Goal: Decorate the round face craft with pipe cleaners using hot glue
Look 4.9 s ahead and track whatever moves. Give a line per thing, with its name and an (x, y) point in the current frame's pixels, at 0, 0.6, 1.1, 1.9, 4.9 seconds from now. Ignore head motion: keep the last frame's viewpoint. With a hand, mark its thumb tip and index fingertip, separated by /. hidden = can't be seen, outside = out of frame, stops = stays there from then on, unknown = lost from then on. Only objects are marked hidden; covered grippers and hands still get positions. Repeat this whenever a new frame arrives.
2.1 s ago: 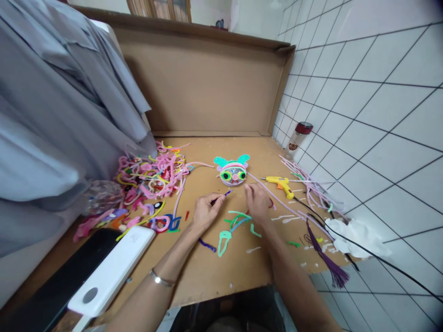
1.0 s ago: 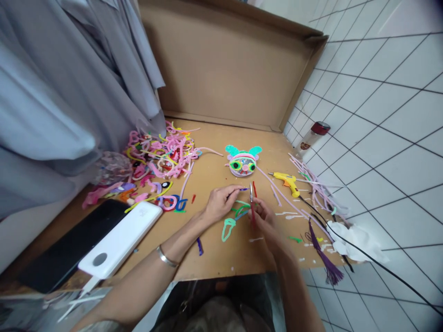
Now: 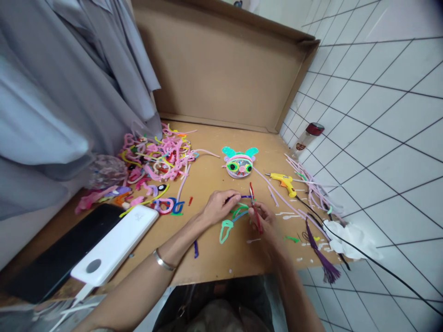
dark purple pipe cleaner: (228, 199) (224, 195) (221, 190) (220, 183) (241, 163)
red-handled scissors: (255, 210) (263, 204) (272, 205) stops
left hand: (239, 197)/(242, 202) (236, 192)/(237, 197) (231, 188)/(233, 191) (228, 182)/(230, 182) (248, 164)/(251, 160)
right hand: (247, 209)/(247, 207) (266, 211)/(264, 205) (244, 184)/(245, 192) (240, 175)/(242, 175) (254, 159)/(253, 161)

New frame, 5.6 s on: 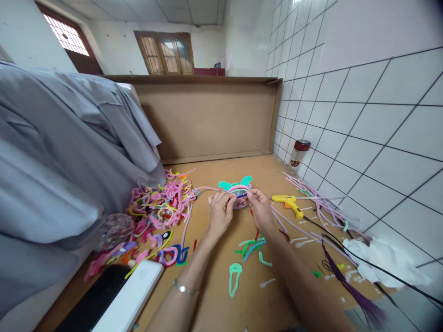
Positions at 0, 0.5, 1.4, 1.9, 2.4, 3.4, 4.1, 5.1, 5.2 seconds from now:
left hand: (234, 197)/(237, 200) (236, 187)/(236, 192) (231, 189)/(231, 193) (235, 188)/(233, 193) (230, 189)/(229, 191) (229, 194)/(229, 197) (226, 193)/(227, 196) stops
right hand: (247, 192)/(246, 195) (246, 178)/(246, 183) (253, 185)/(248, 182) (253, 187)/(247, 187) (250, 191)/(245, 191) stops

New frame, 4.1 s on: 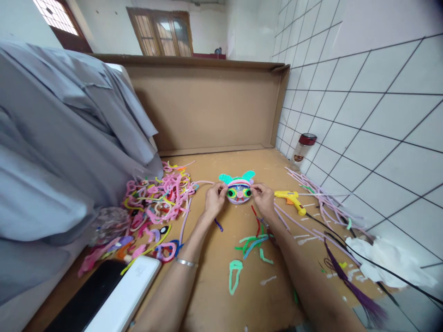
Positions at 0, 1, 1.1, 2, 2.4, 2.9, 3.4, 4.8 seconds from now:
dark purple pipe cleaner: (228, 188) (227, 187) (227, 187) (227, 189) (227, 189) (228, 189) (229, 190) (211, 202)
left hand: (226, 188)/(227, 192) (225, 189)/(225, 192) (225, 189)/(225, 192) (226, 190)/(227, 192) (227, 189)/(229, 192) (227, 190)/(228, 193) (228, 190)/(230, 193) (211, 193)/(208, 199)
right hand: (251, 189)/(248, 189) (250, 186)/(249, 186) (249, 188)/(248, 188) (250, 189)/(250, 190) (249, 189)/(251, 191) (249, 189)/(251, 191) (250, 192)/(252, 193) (276, 235)/(272, 232)

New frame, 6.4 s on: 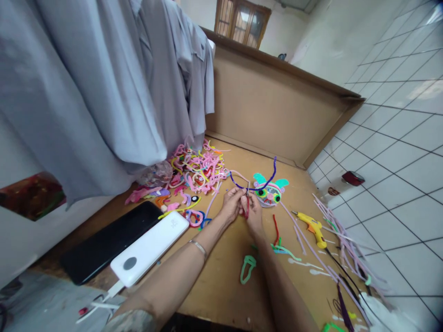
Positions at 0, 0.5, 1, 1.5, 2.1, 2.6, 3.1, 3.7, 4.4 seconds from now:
dark purple pipe cleaner: (252, 189) (252, 192) (218, 181) (222, 178) (248, 189) (253, 203) (251, 203) (255, 203) (251, 206)
red-handled scissors: (247, 202) (244, 203) (242, 207) (246, 225) (232, 226) stops
left hand: (247, 189)/(242, 195) (243, 192)/(238, 195) (232, 187)/(228, 189) (232, 186)/(227, 187) (244, 192)/(243, 193) (256, 201)/(251, 204) (253, 196)/(247, 202) (256, 201)/(254, 205) (252, 196)/(250, 200)
right hand: (242, 198)/(240, 196) (238, 199)/(236, 197) (233, 211)/(236, 201) (252, 231)/(244, 224) (256, 207)/(253, 196) (255, 208)/(248, 210) unknown

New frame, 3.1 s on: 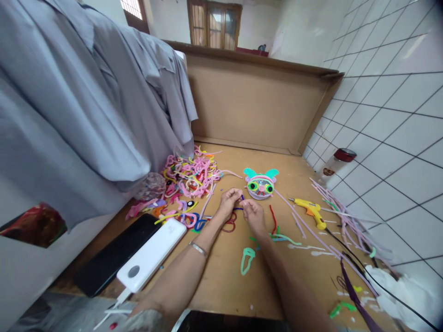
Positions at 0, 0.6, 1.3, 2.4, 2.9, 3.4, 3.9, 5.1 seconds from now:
dark purple pipe cleaner: (242, 197) (246, 197) (243, 200) (233, 194) (242, 193) stops
left hand: (242, 191)/(239, 197) (246, 195)/(246, 199) (242, 190)/(242, 195) (230, 183)/(228, 186) (237, 187)/(236, 187) (240, 188)/(238, 193) stops

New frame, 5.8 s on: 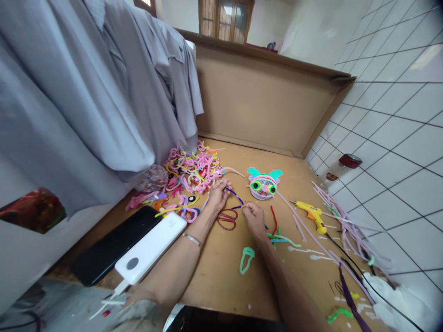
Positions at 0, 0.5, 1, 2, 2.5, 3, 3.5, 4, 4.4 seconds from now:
dark purple pipe cleaner: (235, 195) (247, 198) (252, 195) (255, 192) (260, 193) (257, 195) (257, 198) (256, 194) (255, 194)
left hand: (230, 179)/(228, 181) (246, 191)/(247, 182) (250, 196)/(251, 197) (246, 191)/(249, 192) (250, 192)/(248, 197) (253, 196)/(254, 194) (254, 198)/(254, 202) (254, 196)/(252, 201) (255, 195)/(253, 196)
right hand: (244, 207)/(247, 215) (249, 204)/(247, 210) (254, 199)/(251, 202) (267, 195)/(263, 195) (272, 194)/(269, 195) (262, 197)/(257, 196) (260, 198)/(256, 200) (304, 207)/(313, 210) (310, 210)/(317, 214)

